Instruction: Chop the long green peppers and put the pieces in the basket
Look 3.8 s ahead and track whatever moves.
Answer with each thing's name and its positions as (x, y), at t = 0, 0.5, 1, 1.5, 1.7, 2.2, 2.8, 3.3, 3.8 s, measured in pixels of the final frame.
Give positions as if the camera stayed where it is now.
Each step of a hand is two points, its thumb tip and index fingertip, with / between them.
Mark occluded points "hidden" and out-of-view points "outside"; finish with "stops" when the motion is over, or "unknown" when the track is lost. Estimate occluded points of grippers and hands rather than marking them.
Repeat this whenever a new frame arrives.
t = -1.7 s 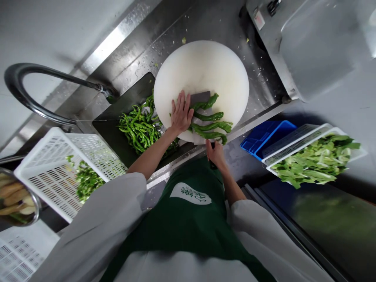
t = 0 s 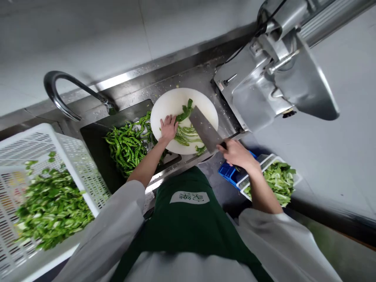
steel cleaver: (207, 132) (253, 135) (259, 134) (253, 130) (244, 130) (226, 123) (220, 124) (219, 123) (208, 119)
left hand: (177, 121)/(175, 116) (208, 141)/(211, 135) (200, 118)/(200, 116) (191, 131)/(186, 111) (191, 139)/(189, 117) (203, 159)/(206, 157) (175, 129)/(173, 125) (180, 122)/(174, 114) (195, 135)/(188, 118)
right hand: (215, 146)/(221, 151) (253, 151)/(256, 159) (260, 149)/(259, 157) (254, 145)/(253, 152) (246, 145)/(246, 151) (233, 140)/(234, 143) (227, 141)/(229, 142) (225, 141)/(227, 142) (218, 136)/(217, 134)

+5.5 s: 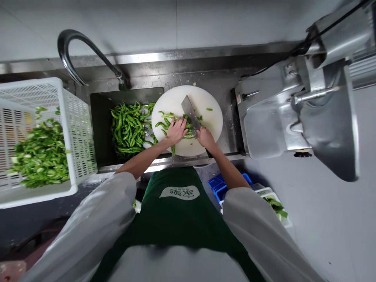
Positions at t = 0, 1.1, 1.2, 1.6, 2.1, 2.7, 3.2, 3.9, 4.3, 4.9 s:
steel cleaver: (191, 114) (184, 118) (185, 117) (188, 116) (184, 120) (188, 117) (182, 121) (175, 123) (173, 129) (168, 128)
left hand: (187, 129)/(186, 118) (182, 123)/(181, 117) (182, 125)/(181, 115) (175, 143)/(178, 121) (182, 142)/(174, 123) (186, 149)/(175, 127) (180, 142)/(175, 127) (179, 143)/(170, 130) (177, 145)/(170, 132) (168, 139)/(169, 136)
right hand: (198, 131)/(198, 130) (191, 136)/(192, 135) (192, 135)/(193, 134) (194, 133)/(196, 134) (194, 140)/(195, 137) (196, 137)/(198, 137) (191, 137)/(193, 137) (188, 140)/(189, 138) (185, 145)/(186, 144) (180, 143)/(182, 142)

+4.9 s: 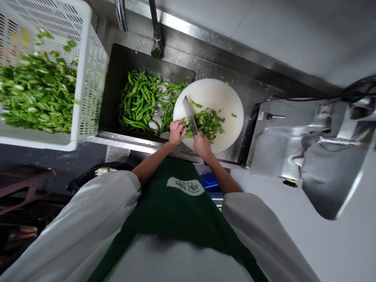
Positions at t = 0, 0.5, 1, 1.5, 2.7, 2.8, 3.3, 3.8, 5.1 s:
steel cleaver: (190, 117) (189, 115) (184, 115) (200, 111) (224, 133) (220, 134) (231, 134) (52, 97) (232, 142)
bunch of sliced green peppers: (204, 124) (206, 123) (206, 123) (207, 122) (211, 122) (212, 121) (223, 122) (7, 83) hidden
small handful of pepper pieces: hidden hidden hidden hidden hidden hidden hidden (183, 124) (220, 124)
left hand: (186, 128)/(186, 125) (184, 127)/(182, 116) (177, 125)/(172, 114) (188, 126)/(184, 114) (221, 140)/(218, 123) (221, 139)/(221, 126) (229, 142)/(231, 129) (40, 93)/(14, 73) (214, 128)/(219, 123)
right hand: (197, 136)/(198, 136) (194, 136)/(194, 136) (189, 135)/(190, 135) (206, 132)/(206, 133) (215, 147)/(216, 151) (211, 146)/(209, 148) (212, 150)/(211, 152) (78, 127)/(82, 128) (221, 152)/(221, 157)

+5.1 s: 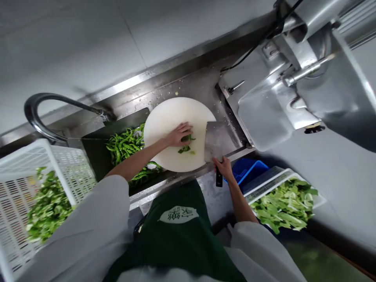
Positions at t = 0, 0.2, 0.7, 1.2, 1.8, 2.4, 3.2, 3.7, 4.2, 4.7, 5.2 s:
steel cleaver: (216, 142) (206, 145) (151, 157) (93, 187) (191, 153) (191, 149) (189, 149) (192, 149) (202, 139) (216, 132) (215, 130)
small handful of pepper pieces: (186, 143) (183, 148) (137, 164) hidden hidden hidden hidden hidden hidden hidden hidden
bunch of long green peppers: hidden hidden hidden hidden hidden hidden (128, 172) (98, 166) (129, 161) (176, 140) (182, 139)
left hand: (190, 143)/(193, 134) (189, 156)/(188, 140) (157, 160)/(147, 150) (24, 241)/outside (168, 154)/(159, 145) unknown
right hand: (212, 158)/(218, 162) (204, 161)/(208, 166) (158, 177)/(161, 178) (115, 201)/(122, 201) (194, 169)/(199, 175) (195, 165)/(200, 171) (193, 165)/(196, 165) (196, 163)/(200, 165) (210, 155)/(211, 155) (224, 147)/(224, 148) (224, 147)/(224, 147)

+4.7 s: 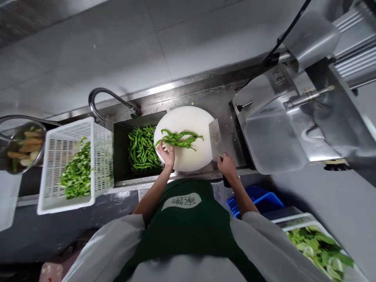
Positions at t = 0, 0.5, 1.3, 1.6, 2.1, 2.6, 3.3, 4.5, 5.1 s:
steel cleaver: (216, 141) (216, 139) (205, 155) (203, 156) (197, 149) (202, 142) (232, 146) (213, 142) (204, 143)
bunch of long green peppers: (179, 139) (181, 139) (180, 141) (181, 142) (181, 143) (181, 144) (179, 145) (186, 144) (181, 146)
left hand: (172, 144)/(164, 139) (188, 153)/(192, 148) (189, 152)/(189, 148) (190, 151)/(191, 148) (191, 150)/(191, 148) (180, 138)/(181, 134) (201, 127)/(196, 124) unknown
right hand: (220, 157)/(221, 158) (220, 156)/(221, 157) (217, 177)/(219, 179) (217, 177)/(217, 175) (210, 167)/(209, 164) (210, 162)/(212, 164) (232, 168)/(233, 170) (219, 158)/(221, 156) (211, 160)/(214, 160)

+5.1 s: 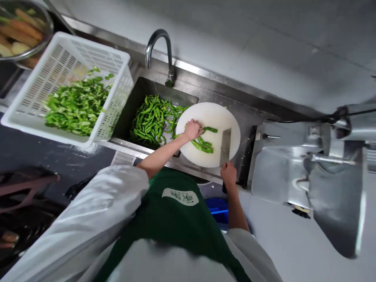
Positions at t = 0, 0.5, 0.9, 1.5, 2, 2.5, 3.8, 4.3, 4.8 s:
steel cleaver: (226, 147) (228, 147) (224, 144) (215, 144) (223, 154) (223, 151) (214, 148) (216, 151) (218, 155)
bunch of long green peppers: (200, 138) (202, 133) (199, 135) (196, 135) (197, 136) (199, 135) (199, 135) (199, 143) (208, 147)
left hand: (201, 131)/(200, 130) (207, 124)/(212, 124) (203, 148)/(210, 131) (209, 148)/(210, 135) (214, 144)/(214, 137) (216, 147)/(218, 136) (211, 142)/(211, 130) (207, 147)/(206, 134) (216, 150)/(218, 139)
right hand: (225, 164)/(226, 166) (226, 164)/(226, 165) (220, 165)/(219, 163) (215, 165)/(214, 165) (224, 167)/(222, 173) (221, 163)/(218, 168) (211, 162)/(208, 167) unknown

